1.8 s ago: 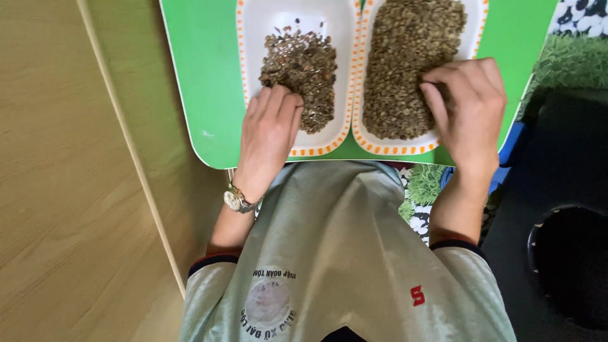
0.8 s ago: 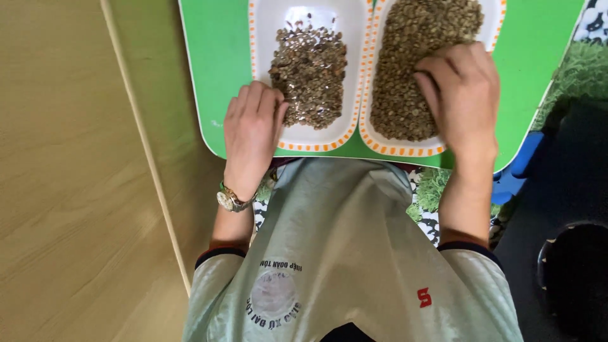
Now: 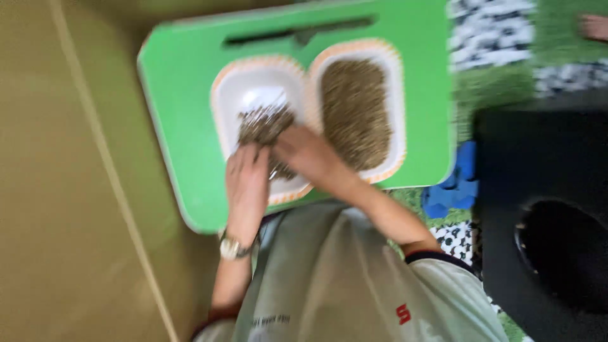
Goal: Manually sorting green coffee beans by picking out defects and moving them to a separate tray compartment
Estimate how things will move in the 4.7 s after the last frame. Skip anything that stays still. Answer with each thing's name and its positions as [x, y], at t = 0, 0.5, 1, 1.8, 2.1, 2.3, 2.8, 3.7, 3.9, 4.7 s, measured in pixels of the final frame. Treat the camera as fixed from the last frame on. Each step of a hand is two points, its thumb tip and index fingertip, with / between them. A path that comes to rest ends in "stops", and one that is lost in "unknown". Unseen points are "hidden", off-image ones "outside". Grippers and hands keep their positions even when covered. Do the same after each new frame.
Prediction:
left hand: [267, 157]/[269, 153] [269, 154]/[267, 154] [249, 166]/[256, 163] [264, 174]/[265, 169] [261, 179]/[257, 173] [261, 179]/[261, 179] [253, 183]/[262, 179] [218, 142]/[216, 138] [218, 150]/[215, 140] [283, 160]/[294, 159]
right hand: [277, 149]/[280, 151] [274, 152]/[283, 150] [280, 168]/[284, 157] [272, 169]/[273, 167] [280, 158]/[277, 148] [270, 177]/[263, 172] [270, 176]/[271, 173] [340, 138]/[336, 134] [336, 139]/[336, 135] [308, 163]/[311, 161]

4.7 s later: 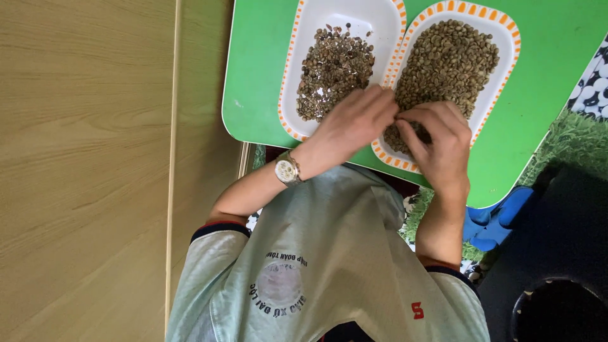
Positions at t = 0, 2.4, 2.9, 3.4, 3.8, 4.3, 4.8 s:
left hand: [382, 103]/[392, 107] [326, 62]/[329, 55] [348, 104]/[352, 102] [403, 116]/[408, 119] [378, 98]/[384, 98] [314, 41]/[318, 38] [310, 45]/[319, 35]

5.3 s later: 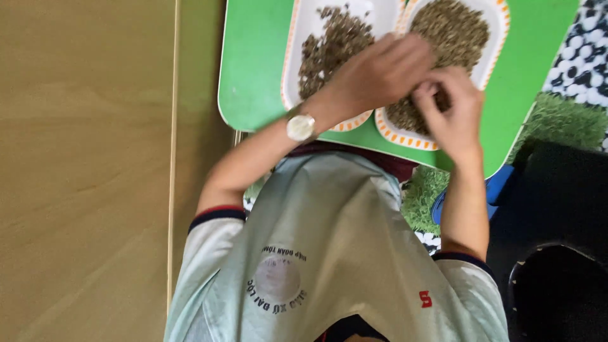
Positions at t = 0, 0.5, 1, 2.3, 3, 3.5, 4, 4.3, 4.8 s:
left hand: [417, 64]/[425, 53] [449, 81]/[444, 83] [421, 86]/[423, 78] [306, 31]/[324, 22] [317, 29]/[329, 24] [333, 27]/[339, 21] [408, 63]/[410, 62] [446, 78]/[450, 79] [449, 85]/[454, 87]
right hand: [420, 91]/[420, 82] [443, 95]/[447, 91] [426, 101]/[435, 93] [419, 99]/[422, 89] [390, 94]/[397, 85] [395, 98]/[403, 87] [429, 78]/[427, 77] [445, 77]/[441, 78] [449, 85]/[450, 87]

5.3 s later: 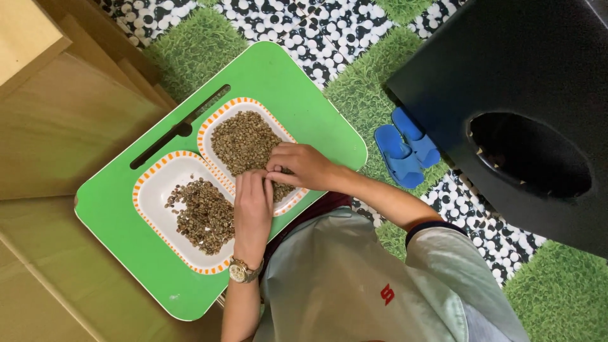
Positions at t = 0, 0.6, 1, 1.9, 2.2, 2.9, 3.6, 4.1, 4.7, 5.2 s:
left hand: [266, 180]/[269, 179] [266, 181]/[267, 179] [270, 185]/[270, 184] [270, 190]/[267, 190] [257, 197]/[252, 197] [233, 243]/[217, 242] [227, 241]/[218, 238] [213, 250]/[209, 247] [207, 250]/[211, 248] [205, 251]/[210, 251]
right hand: [268, 177]/[275, 173] [270, 176]/[274, 175] [278, 177]/[278, 173] [280, 178]/[279, 171] [272, 181]/[269, 167] [240, 230]/[235, 212] [237, 232]/[230, 220] [236, 233]/[226, 216] [235, 235]/[231, 226] [231, 232]/[223, 226]

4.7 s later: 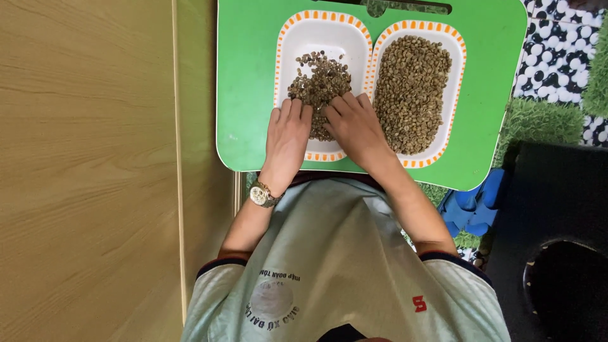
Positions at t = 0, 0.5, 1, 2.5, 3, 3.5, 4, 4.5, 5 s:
left hand: [300, 115]/[306, 115] [301, 113]/[306, 117] [308, 114]/[308, 119] [320, 120]/[311, 120] [324, 123]/[314, 121] [324, 120]/[314, 118] [306, 100]/[308, 84] [312, 89]/[317, 77] [327, 81]/[328, 76]
right hand: [324, 124]/[331, 113] [326, 118]/[328, 107] [326, 117]/[331, 112] [329, 119]/[336, 118] [327, 123]/[337, 119] [335, 123]/[344, 117] [397, 129]/[402, 115] [395, 127]/[403, 111] [422, 115]/[433, 104]

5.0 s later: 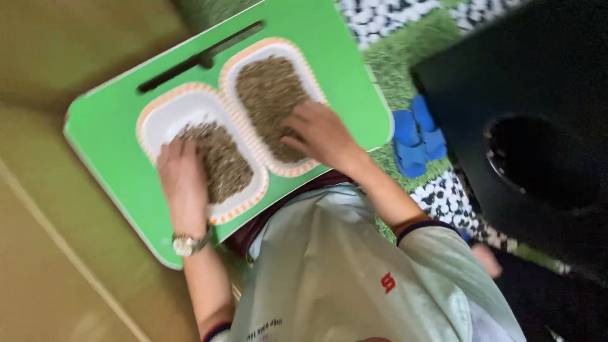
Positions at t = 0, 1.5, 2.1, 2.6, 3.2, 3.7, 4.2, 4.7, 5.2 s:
left hand: [203, 157]/[201, 154] [305, 133]/[307, 129] [281, 157]/[275, 149] [226, 191]/[210, 180] [221, 195]/[212, 185] [226, 193]/[215, 182] [222, 192]/[212, 181] [220, 192]/[215, 185] [216, 193]/[216, 192]
right hand: [283, 139]/[285, 126] [306, 127]/[309, 124] [305, 129]/[305, 118] [252, 168]/[236, 147] [243, 161]/[224, 154] [230, 155]/[222, 151] [230, 153]/[230, 153] [241, 165]/[233, 165] [236, 177]/[231, 174]

